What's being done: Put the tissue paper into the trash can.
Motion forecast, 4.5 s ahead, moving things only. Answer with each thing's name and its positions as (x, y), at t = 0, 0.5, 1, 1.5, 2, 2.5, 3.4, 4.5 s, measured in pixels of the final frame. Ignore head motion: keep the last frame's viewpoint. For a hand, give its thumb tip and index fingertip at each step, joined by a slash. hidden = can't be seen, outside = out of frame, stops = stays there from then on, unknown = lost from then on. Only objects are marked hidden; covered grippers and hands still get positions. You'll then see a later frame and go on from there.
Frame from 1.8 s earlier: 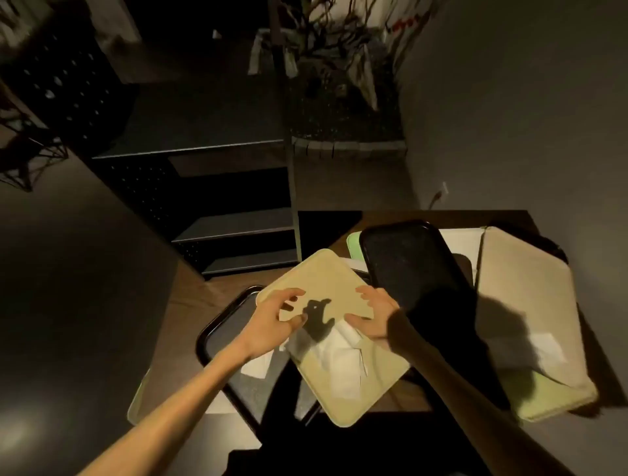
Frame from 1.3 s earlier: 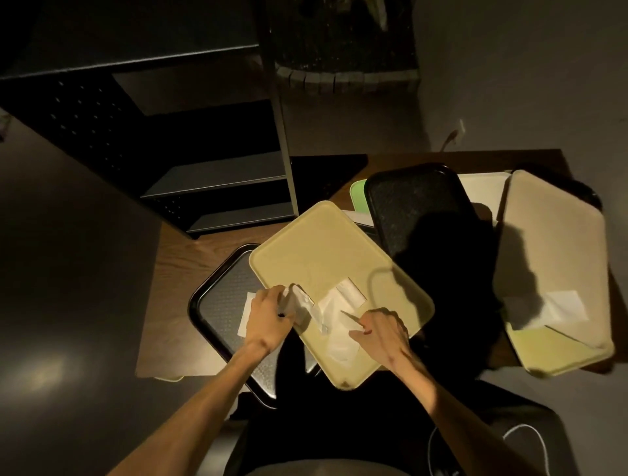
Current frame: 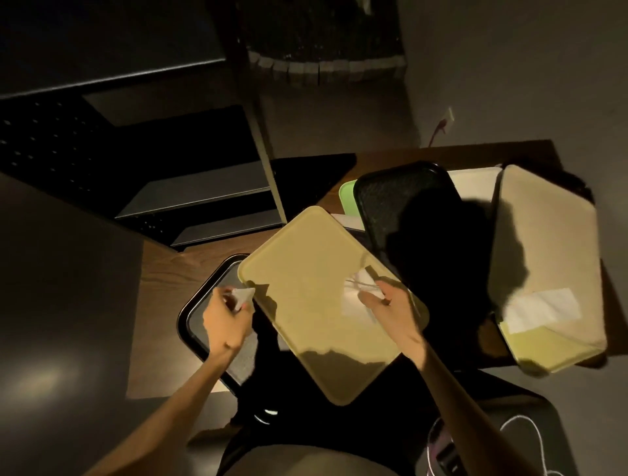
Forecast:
white tissue paper: (361, 294) (477, 280) (530, 310) (512, 272) (298, 278) (48, 388) (126, 375) outside
small white tissue: (241, 297) (401, 271) (494, 307) (471, 282) (284, 305) hidden hidden hidden
folded white tissue: (542, 310) (542, 310) (554, 299) hidden hidden hidden hidden hidden
left hand: (249, 301)/(235, 294) (387, 273)/(393, 256) (470, 303)/(492, 291) (459, 275)/(467, 259) (275, 251)/(299, 258) (41, 373)/(53, 364) (101, 413)/(102, 409) outside
right hand: (362, 294)/(365, 290) (480, 273)/(479, 274) (550, 314)/(549, 306) (511, 267)/(509, 253) (300, 262)/(308, 236) (58, 388)/(48, 374) (124, 370)/(134, 367) outside

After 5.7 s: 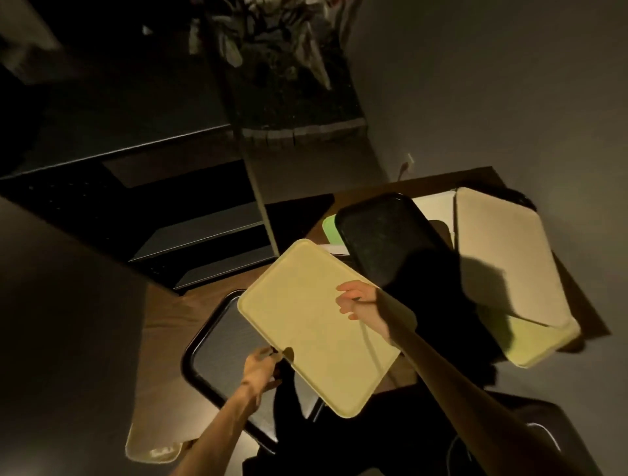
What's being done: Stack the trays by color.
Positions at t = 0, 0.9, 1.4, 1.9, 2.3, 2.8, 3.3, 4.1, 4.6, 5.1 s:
large yellow tray: (324, 324) (363, 296) (389, 274) (389, 270) (377, 239) (318, 261) (284, 293) hidden hidden hidden
large beige tray: (508, 257) (508, 257) (510, 257) (513, 237) (434, 225) (374, 250) (355, 266) (292, 350) (247, 400) (199, 444)
black tray: (235, 363) (235, 363) (235, 363) (235, 363) (235, 363) (235, 363) (235, 363) (235, 363) (257, 357) (278, 351)
left hand: (281, 357)/(279, 354) (336, 287)/(337, 285) (374, 231)/(368, 234) (375, 239)/(373, 238) (391, 213)/(389, 219) (338, 243)/(344, 233) (307, 264)/(319, 251) (205, 350)/(217, 354) (150, 428)/(163, 429) outside
right hand: (342, 304)/(338, 295) (439, 269)/(450, 254) (450, 288)/(475, 260) (471, 262)/(482, 238) (415, 261)/(429, 221) (356, 270)/(339, 257) (413, 234)/(401, 239) (331, 284)/(328, 282) (260, 327)/(264, 317) (267, 334)/(268, 306)

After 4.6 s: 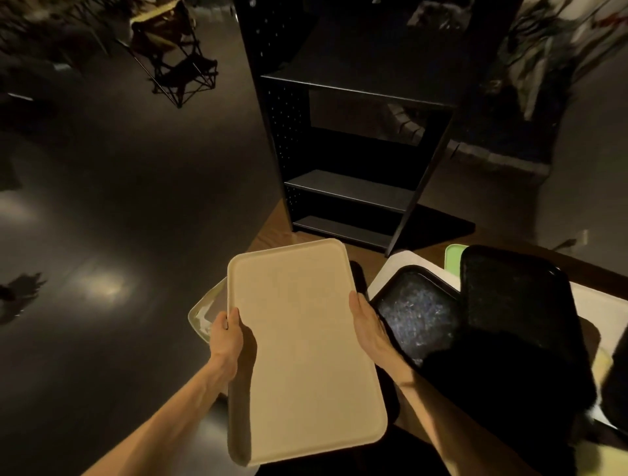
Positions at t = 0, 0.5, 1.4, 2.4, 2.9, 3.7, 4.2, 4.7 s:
large beige tray: (302, 345) (252, 348) (227, 336) (280, 332) (272, 323) stops
black tray: (331, 321) (337, 327) (319, 322) (351, 313) (350, 319) (357, 347) (371, 352) (390, 380)
black tray: (520, 319) (520, 319) (520, 319) (520, 319) (520, 319) (487, 317) (453, 322) (411, 326)
left hand: (234, 311)/(240, 319) (188, 319)/(194, 327) (165, 304)/(172, 310) (263, 295)/(259, 297) (307, 271)/(316, 282) (328, 315)/(338, 330) (355, 360)/(356, 358) (399, 341)/(402, 358)
right hand: (348, 298)/(352, 292) (344, 307)/(357, 285) (328, 276)/(334, 274) (390, 269)/(396, 269) (407, 285)/(410, 289) (459, 349)/(485, 323) (456, 373)/(451, 330) (435, 417)/(416, 397)

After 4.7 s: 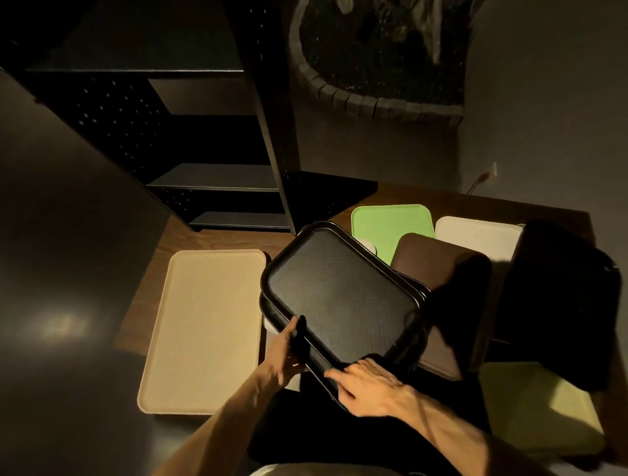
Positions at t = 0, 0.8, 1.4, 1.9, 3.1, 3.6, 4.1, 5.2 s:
black tray: (314, 355) (333, 383) hidden hidden hidden hidden hidden hidden
black tray: (341, 294) (333, 311) (301, 320) (242, 331) (197, 329) (203, 329) (202, 328) (218, 305)
scuffed black tray: hidden (364, 401) (346, 404) hidden hidden hidden hidden hidden
left hand: (302, 321)/(312, 335) (298, 346)/(301, 342) (251, 335)/(249, 338) (171, 302)/(185, 313) (151, 308)/(149, 310) (157, 330)/(153, 328) (162, 317)/(157, 318) (193, 290)/(183, 276)
right hand: (341, 385)/(326, 369) (351, 271)/(369, 273) (325, 274)/(340, 284) (277, 294)/(293, 291) (244, 324)/(255, 313) (245, 321)/(256, 317) (243, 328)/(252, 322) (259, 304)/(267, 314)

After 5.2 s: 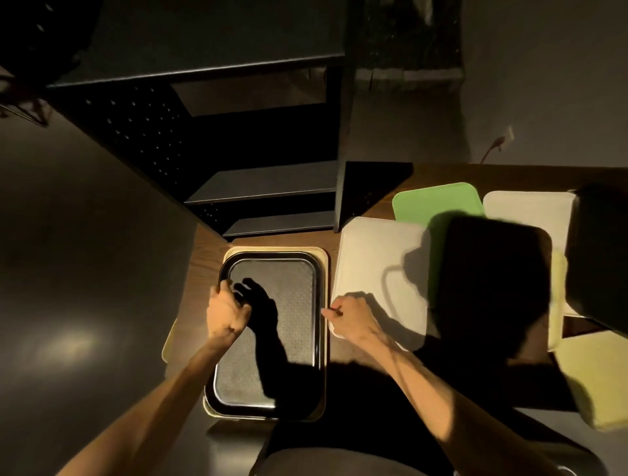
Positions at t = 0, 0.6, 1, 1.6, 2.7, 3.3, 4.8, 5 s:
black tray: (601, 255) (601, 255) (598, 265) (594, 266) (529, 217) (401, 263) (268, 331) (268, 333)
left hand: (249, 310)/(231, 294) (436, 267)/(434, 255) (525, 290)/(531, 287) (529, 310)/(534, 306) (518, 253)/(526, 224) (355, 300)/(359, 288) (206, 342)/(204, 335) (211, 336)/(211, 325)
right hand: (321, 313)/(330, 322) (498, 267)/(491, 265) (595, 292)/(607, 278) (594, 300)/(586, 292) outside (487, 235)/(473, 231) (315, 327)/(322, 323) (313, 318)/(325, 320)

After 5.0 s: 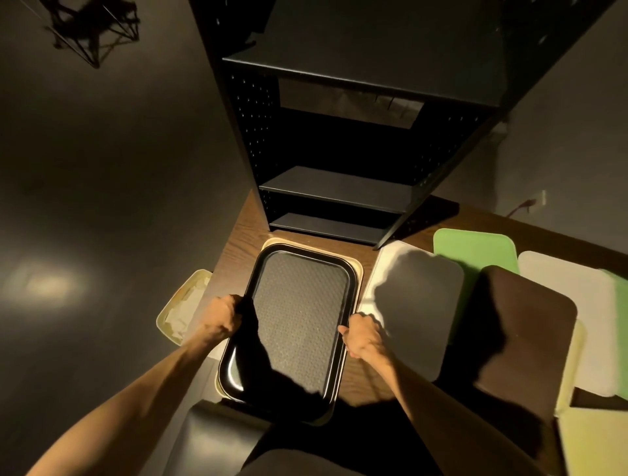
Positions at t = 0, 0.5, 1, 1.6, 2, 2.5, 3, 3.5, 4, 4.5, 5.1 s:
brown tray: (515, 339) (515, 339) (515, 339) (512, 337) (512, 337) (531, 340) (468, 323) (439, 309) (415, 312) (435, 288) (498, 312)
white tray: (412, 309) (412, 309) (412, 309) (407, 306) (404, 306) (411, 302) (437, 301) (430, 302) (392, 278) (413, 246) (485, 383)
left hand: (242, 318)/(242, 307) (323, 312)/(321, 286) (415, 338)/(411, 317) (460, 367)/(440, 330) (460, 355)/(443, 326) (455, 354)/(452, 306) (478, 340)/(465, 299) (492, 319)/(477, 314) (417, 329)/(406, 317) (436, 294)/(429, 295) (465, 306)/(469, 319)
right hand: (341, 326)/(351, 331) (401, 319)/(403, 319) (506, 359)/(501, 356) (563, 380)/(581, 373) (570, 359)/(573, 363) (580, 349)/(578, 339) (507, 329)/(504, 301) (461, 320)/(454, 295) (473, 338)/(458, 328) (536, 344)/(531, 338) (581, 322)/(570, 322)

